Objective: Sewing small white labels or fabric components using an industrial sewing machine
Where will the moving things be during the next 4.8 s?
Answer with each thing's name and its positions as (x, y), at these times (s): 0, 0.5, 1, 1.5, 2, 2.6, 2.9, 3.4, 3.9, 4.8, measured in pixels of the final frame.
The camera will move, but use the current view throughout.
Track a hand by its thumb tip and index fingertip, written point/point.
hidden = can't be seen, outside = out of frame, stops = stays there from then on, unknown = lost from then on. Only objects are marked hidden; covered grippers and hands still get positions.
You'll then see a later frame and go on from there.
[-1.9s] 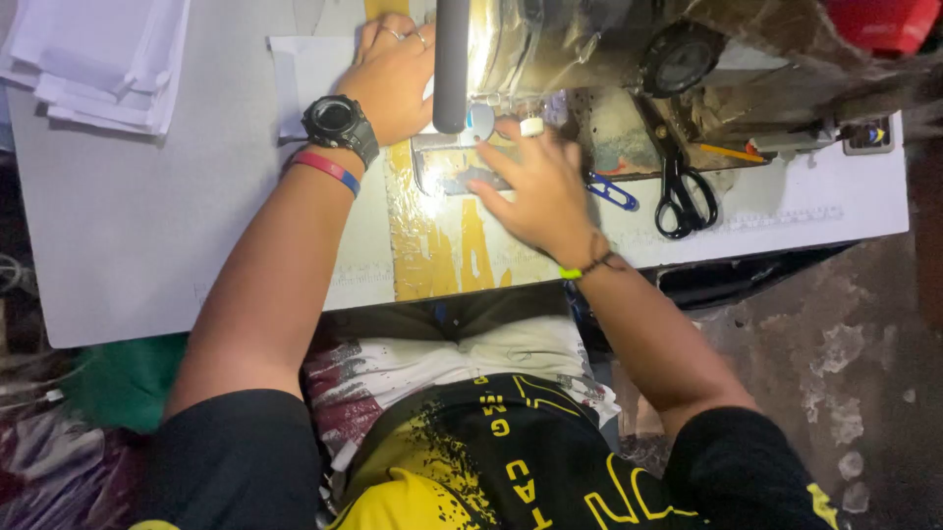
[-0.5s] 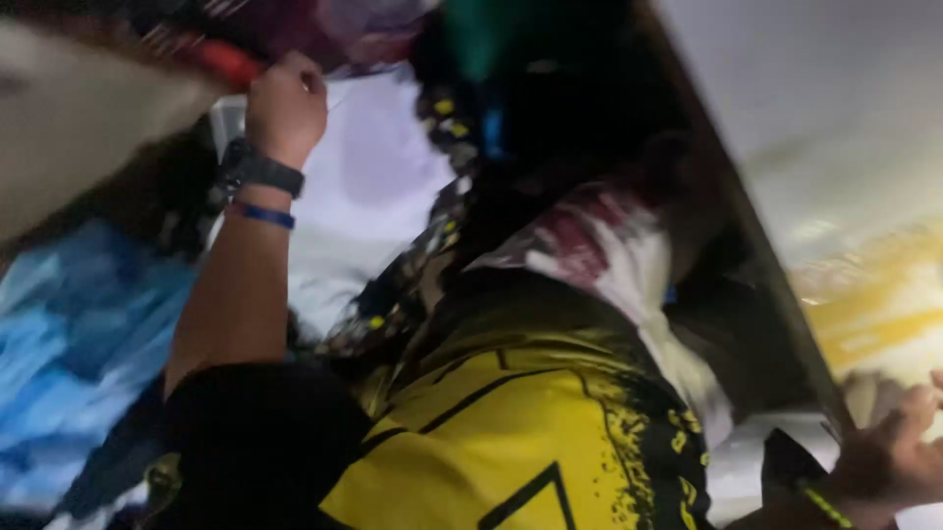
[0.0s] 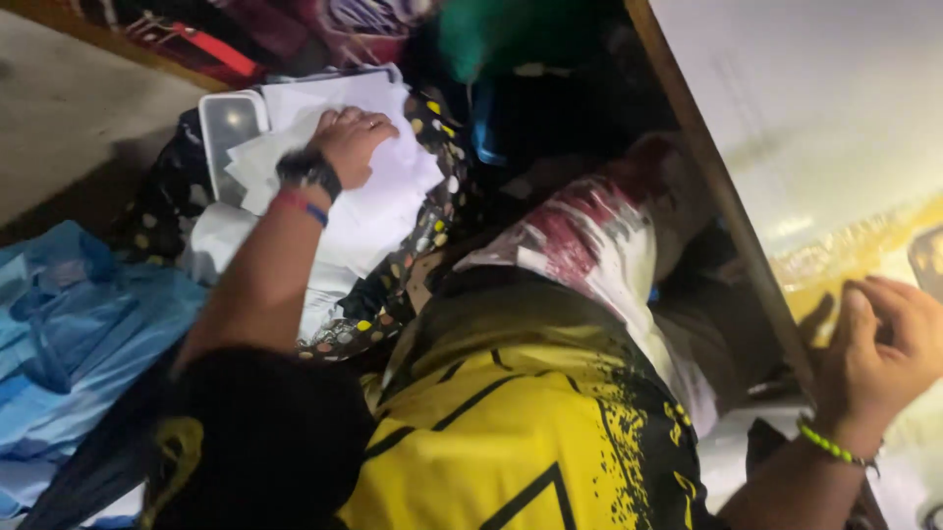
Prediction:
white fabric piece: (354, 135) (355, 114) (719, 293) (810, 248) (845, 264) (847, 264) (858, 254) (862, 259) (857, 258) (864, 254)
left hand: (360, 160)/(391, 139) (346, 135)/(347, 127) (708, 262)/(724, 257) (910, 228)/(913, 233) (872, 232)/(934, 195) (863, 227)/(926, 181) (874, 219)/(941, 173) (942, 289)/outside outside outside
right hand: (862, 292)/(856, 288) (869, 293)/(860, 295) (800, 336)/(802, 335) (835, 319)/(825, 353) (846, 305)/(917, 290) (863, 319)/(929, 297) (876, 314)/(942, 297) (885, 315)/outside (890, 309)/outside outside

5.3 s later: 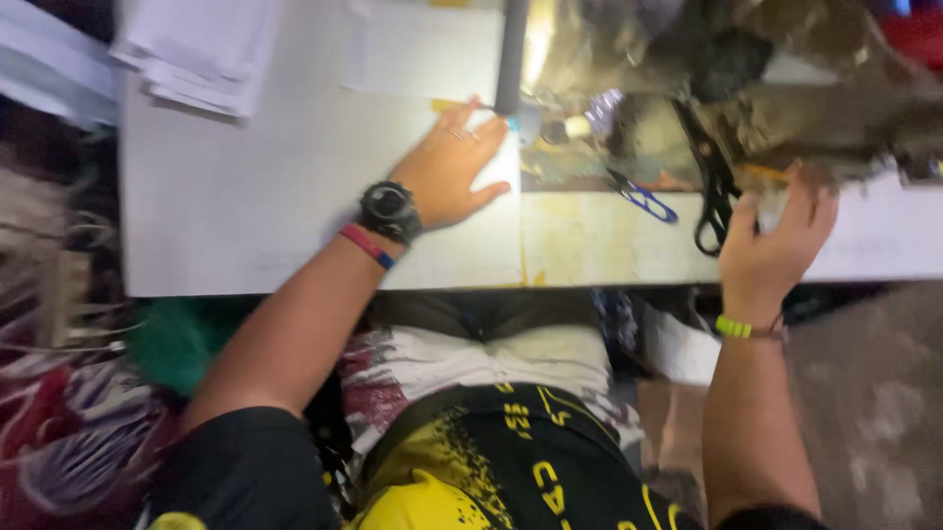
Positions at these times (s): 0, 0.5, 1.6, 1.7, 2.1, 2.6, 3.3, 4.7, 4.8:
left hand: (508, 185)/(506, 125) (457, 243)/(438, 172) (453, 251)/(451, 182) (451, 249)/(451, 181) (436, 253)/(439, 177) (429, 260)/(422, 173) (429, 261)/(423, 174) (508, 259)/(508, 230) (509, 260)/(509, 229)
right hand: (741, 198)/(775, 171) (507, 294)/(500, 259) (553, 353)/(522, 333) (574, 391)/(531, 370) (523, 316)/(511, 270) (523, 290)/(518, 261) (527, 298)/(518, 270) (536, 294)/(528, 262) (544, 282)/(533, 258)

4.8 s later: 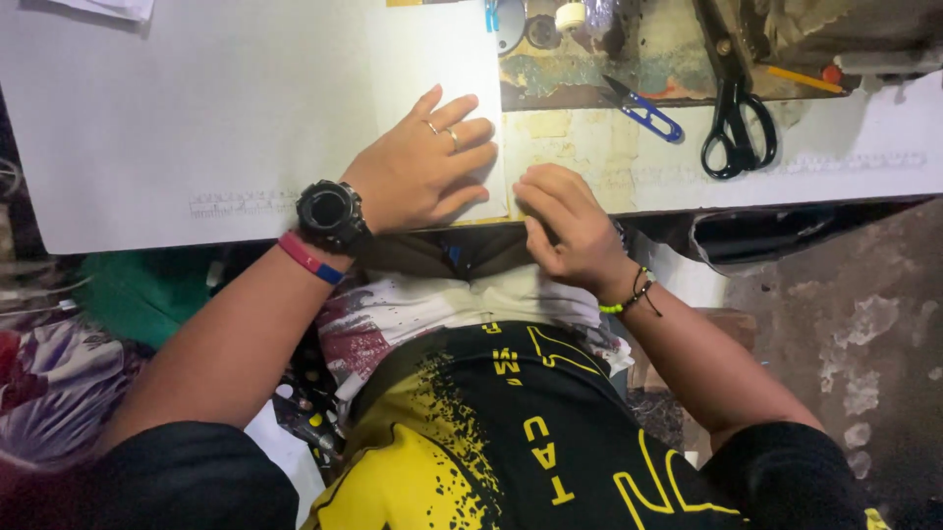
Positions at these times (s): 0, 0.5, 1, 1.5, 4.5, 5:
white fabric piece: (445, 112) (449, 112) (447, 75) (445, 41) outside outside
blue thread snips: (647, 113) (647, 113) (647, 113) (647, 113) (647, 113) (652, 95)
left hand: (488, 193)/(486, 154) (485, 185)/(483, 154) (481, 157)/(483, 120) (477, 105)/(482, 68) outside outside
right hand: (528, 217)/(515, 190) (508, 221)/(506, 196) (501, 183)/(502, 167) (499, 137)/(504, 118) outside (658, 118)/(669, 93)

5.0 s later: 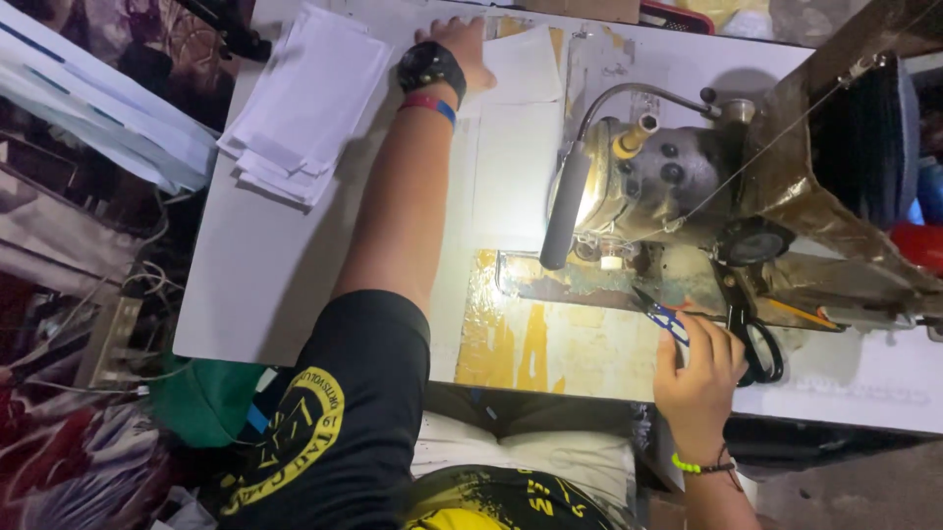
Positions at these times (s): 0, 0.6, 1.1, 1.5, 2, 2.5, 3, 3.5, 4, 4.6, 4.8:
white fabric piece: (513, 68) (342, 228) (339, 333) (340, 324) (342, 325) (285, 162) (323, 173) stops
white fabric piece: (508, 177) (469, 228) (481, 260) (481, 260) (481, 260) (481, 260) (491, 270) (495, 274) (506, 297) (485, 269) (490, 272)
blue thread snips: (665, 318) (669, 330) (489, 334) (409, 274) (411, 265) (645, 319) (657, 307) (658, 305) (660, 316) stops
left hand: (495, 85)/(479, 32) (333, 212)/(314, 205) (330, 315)/(320, 330) (329, 308)/(322, 322) (328, 308)/(317, 328) (287, 110)/(261, 99) (487, 247)/(474, 212) (476, 238)/(433, 240) (472, 278)/(451, 269) (458, 222)/(450, 223) (455, 226)/(446, 230)
right hand: (670, 334)/(679, 317) (665, 338)/(673, 307) (502, 325)/(493, 328) (422, 264)/(402, 290) (420, 255)/(401, 279) (630, 325)/(646, 309) (647, 322)/(670, 305) (648, 326)/(671, 307) outside (476, 379)/(486, 336) (485, 384)/(497, 338)

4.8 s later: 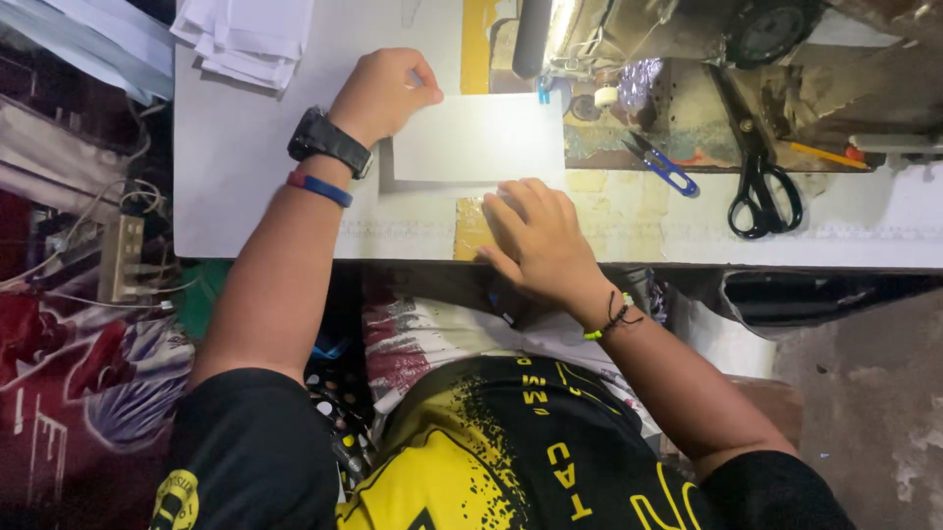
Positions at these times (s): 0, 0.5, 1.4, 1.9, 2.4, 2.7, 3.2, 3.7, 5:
left hand: (438, 92)/(429, 98) (500, 156)/(510, 114) (508, 147)/(514, 97) (345, 100)/(362, 92) (505, 134)/(513, 125) (499, 168)/(508, 174) (515, 195)/(507, 193) (512, 182)/(508, 180) (511, 182)/(523, 178)
right hand: (482, 250)/(489, 202) (496, 231)/(506, 186) (468, 246)/(492, 188) (466, 245)/(486, 196) (469, 249)/(487, 199) (542, 212)/(537, 200) (549, 193)/(553, 190) (553, 175)/(554, 176) (549, 205)/(546, 179)

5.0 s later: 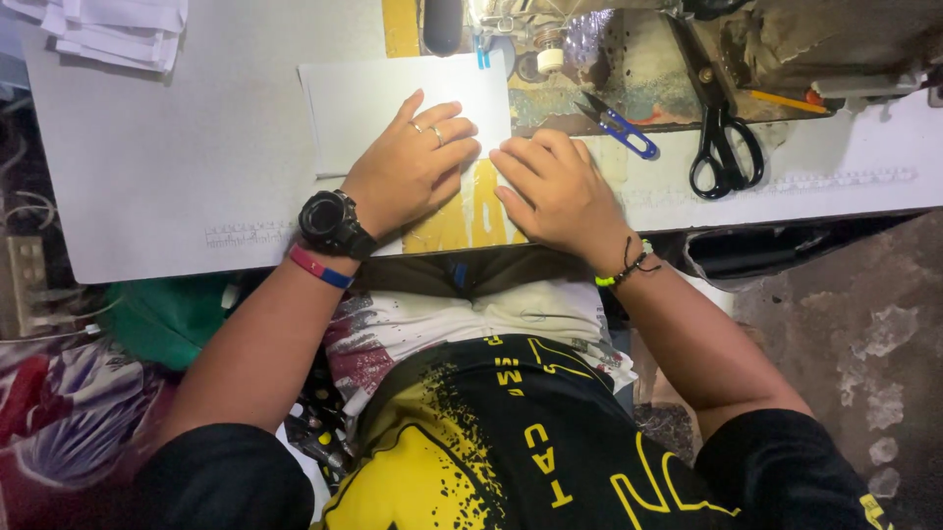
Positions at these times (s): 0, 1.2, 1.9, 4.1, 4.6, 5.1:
white fabric piece: (408, 113) (407, 106) (391, 42) outside (464, 152) (447, 144)
left hand: (457, 161)/(470, 155) (465, 157)/(481, 144) (456, 100)/(474, 86) (456, 46)/(476, 44) (458, 124)/(438, 81) (427, 174)/(409, 102)
right hand: (500, 185)/(495, 156) (491, 177)/(488, 142) (498, 120)/(493, 74) unknown

